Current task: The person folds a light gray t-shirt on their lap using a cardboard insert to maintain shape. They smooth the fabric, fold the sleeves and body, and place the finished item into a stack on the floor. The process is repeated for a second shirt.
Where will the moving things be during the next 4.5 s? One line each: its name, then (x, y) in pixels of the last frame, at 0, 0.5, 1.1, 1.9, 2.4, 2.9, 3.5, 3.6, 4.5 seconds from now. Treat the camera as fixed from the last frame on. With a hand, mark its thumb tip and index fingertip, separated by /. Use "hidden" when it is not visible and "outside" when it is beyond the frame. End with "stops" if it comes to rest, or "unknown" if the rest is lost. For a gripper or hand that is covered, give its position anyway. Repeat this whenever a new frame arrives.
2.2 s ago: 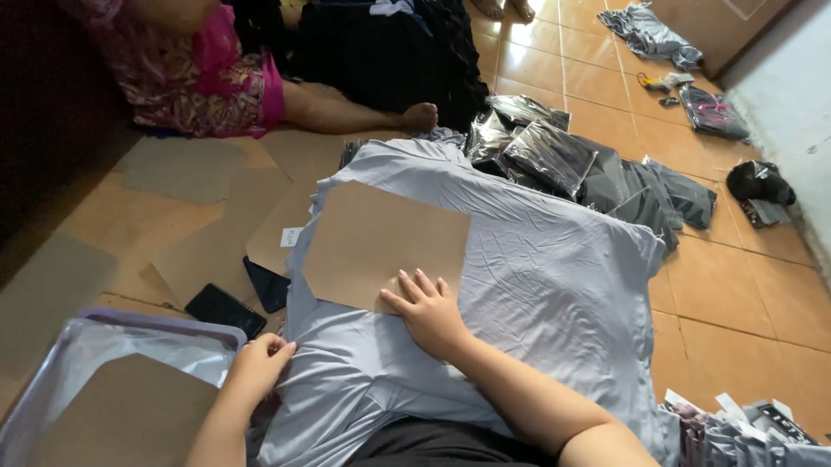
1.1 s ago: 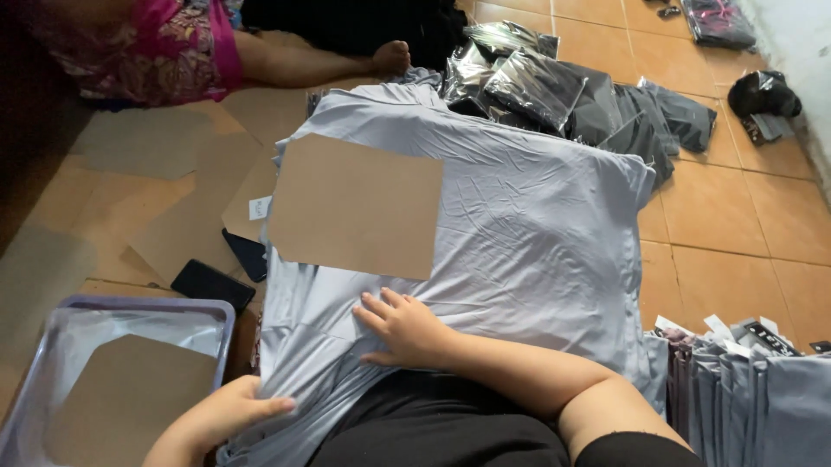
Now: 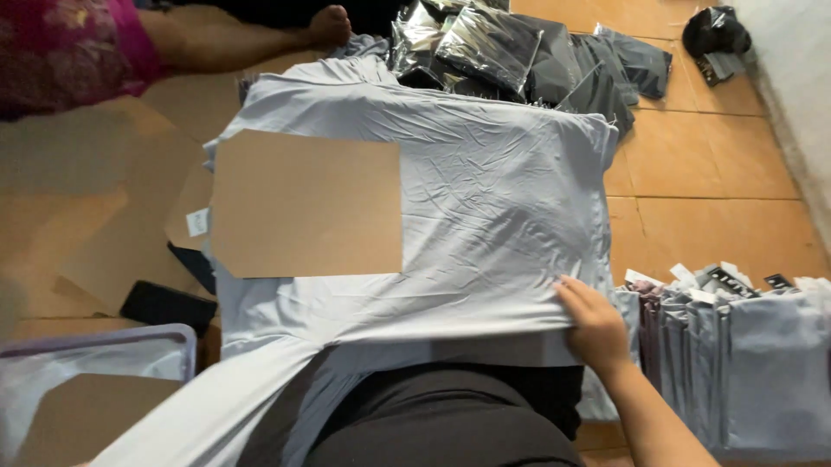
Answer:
light gray long-sleeved shirt: (428, 233) (423, 214) (419, 198) (415, 198) (439, 244) (413, 229) (390, 254) (391, 258) (411, 222)
brown cardboard insert: (308, 205) (308, 205) (308, 205) (308, 205) (379, 219) (279, 200) stops
left hand: (167, 378)/(166, 342) (210, 62)/(254, 78) (299, 212)/(298, 176) (315, 249)/(328, 222) (361, 334)/(356, 283) (334, 270)/(294, 196) (296, 242)/(279, 208) (289, 240)/(287, 225) (276, 241)/(286, 242)
right hand: (571, 308)/(553, 290) (631, 233)/(622, 231) (606, 209)/(609, 212) (587, 247)/(570, 223) (629, 304)/(604, 267) (390, 207)/(373, 208) outside outside (583, 213)/(562, 219)

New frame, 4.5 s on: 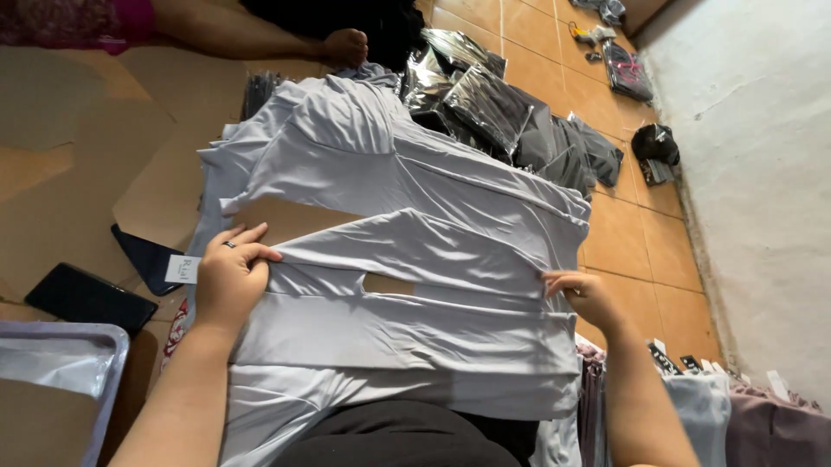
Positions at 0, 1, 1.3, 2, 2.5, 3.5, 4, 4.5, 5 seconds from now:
left hand: (262, 260)/(274, 263) (366, 248)/(380, 222) (363, 250)/(383, 220) (388, 265)/(385, 214) (388, 273)/(384, 213) (387, 278)/(385, 213) (386, 258)/(375, 197) (304, 115)/(282, 120) (353, 102)/(331, 113)
right hand: (566, 287)/(548, 289) (401, 228)/(400, 228) (432, 233)/(444, 237) (468, 279)/(491, 250) (552, 299)/(552, 282) (551, 271)/(558, 263) (398, 228)/(404, 229) (400, 227)/(405, 231) (395, 227)/(406, 209)

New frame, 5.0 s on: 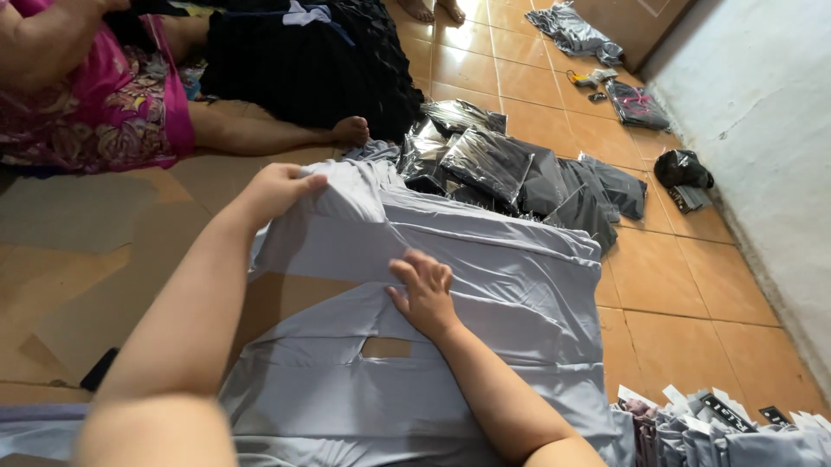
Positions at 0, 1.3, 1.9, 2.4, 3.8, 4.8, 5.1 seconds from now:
light gray long-sleeved shirt: (415, 324) (405, 337) (395, 336) (376, 339) (414, 351) (421, 351) (424, 348)
left hand: (329, 185)/(315, 196) (257, 356)/(217, 383) (260, 349)/(242, 372) (261, 352)/(245, 373) (338, 344)/(340, 319) (411, 417)/(428, 352) (409, 421)/(428, 352)
right hand: (389, 289)/(396, 271) (620, 393)/(633, 354) (560, 304)/(580, 285) (323, 212)/(336, 218) (568, 364)/(570, 370) (633, 379)/(639, 370) (577, 376)/(584, 367)

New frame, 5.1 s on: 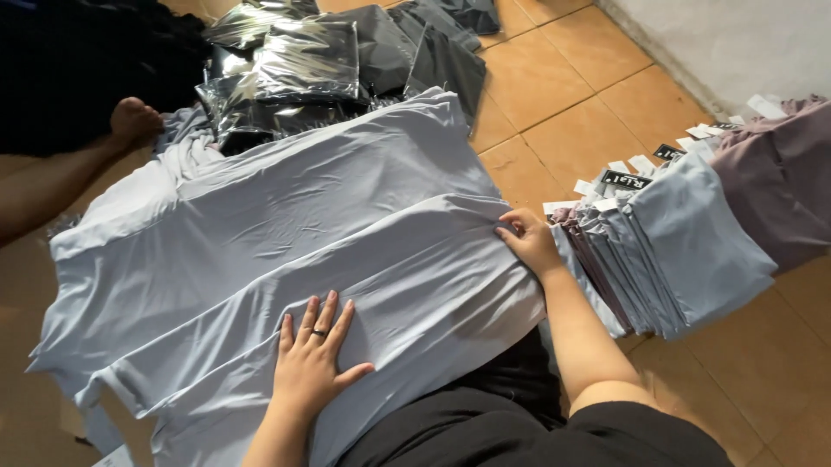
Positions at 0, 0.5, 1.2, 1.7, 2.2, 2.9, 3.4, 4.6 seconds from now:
light gray long-sleeved shirt: (351, 298) (345, 298) (343, 297) (342, 299) (343, 296) (341, 297) (333, 294) (337, 290)
right hand: (500, 230)/(502, 218) (468, 247)/(456, 210) (499, 199)/(506, 214) (494, 196)/(505, 214) (514, 183)/(510, 180) (500, 188)/(503, 194) (492, 209)/(487, 176) (537, 189)/(552, 163)

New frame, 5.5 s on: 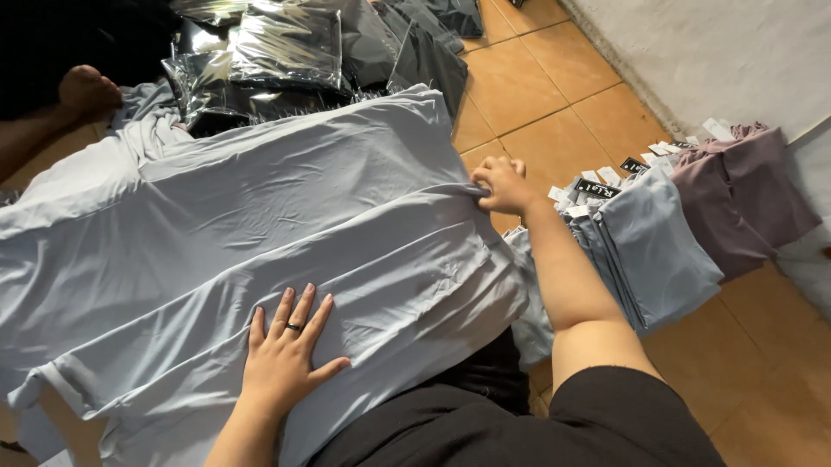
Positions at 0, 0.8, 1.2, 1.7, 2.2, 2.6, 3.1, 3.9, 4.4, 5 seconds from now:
light gray long-sleeved shirt: (312, 292) (312, 292) (309, 292) (287, 307) (283, 304) (278, 300) (275, 306) (263, 317) (269, 317) (290, 326)
left hand: (346, 362)/(329, 299) (346, 362)/(328, 299) (347, 362)/(327, 300) (348, 361)/(328, 299) (348, 361)/(329, 301) (349, 360)/(329, 300) (350, 361)/(328, 300) (353, 360)/(329, 301) (354, 361)/(331, 302) (417, 328)/(405, 266)
right hand: (483, 200)/(471, 189) (485, 216)/(480, 203) (493, 214)/(487, 196) (419, 258)/(414, 222) (421, 215)/(404, 195) (408, 194)/(407, 199) (402, 210)/(399, 199) (390, 220)/(387, 195) (398, 303)/(401, 249) (438, 257)/(444, 237)

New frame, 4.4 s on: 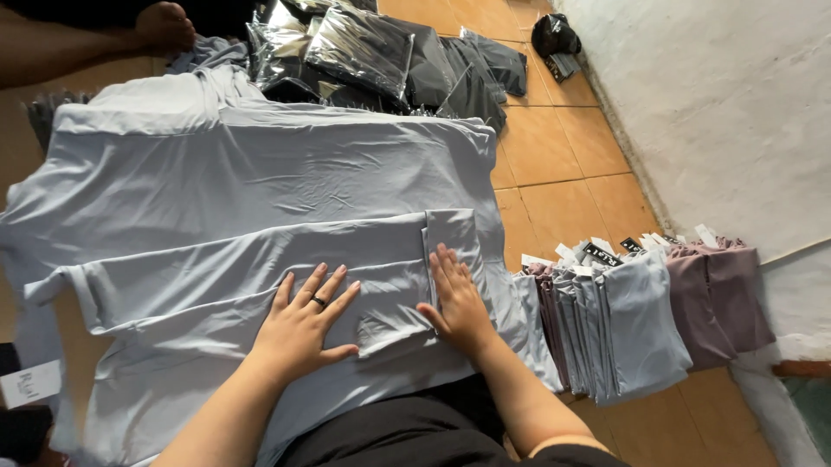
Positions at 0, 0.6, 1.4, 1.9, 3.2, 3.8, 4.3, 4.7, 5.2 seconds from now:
light gray long-sleeved shirt: (292, 285) (312, 299) (258, 326) (237, 323) (309, 282) (319, 280) (358, 274) (569, 274) (528, 336)
brown cardboard insert: (78, 337) (78, 337) (93, 348) hidden hidden hidden hidden hidden hidden
left hand: (357, 352)/(358, 287) (449, 329)/(445, 271) (227, 313)/(241, 301) (112, 320)/(108, 305) (301, 295)/(276, 241) (238, 298)/(201, 252) (104, 325)/(124, 280) (151, 293)/(170, 265) (148, 285)/(164, 261)
right hand: (417, 306)/(432, 257) (458, 276)/(465, 260) (416, 334)/(391, 328) (332, 299)/(340, 266) (357, 301)/(362, 255) (408, 264)/(417, 235) (432, 279)/(426, 268) (590, 333)/(586, 331) (525, 365)/(518, 364)

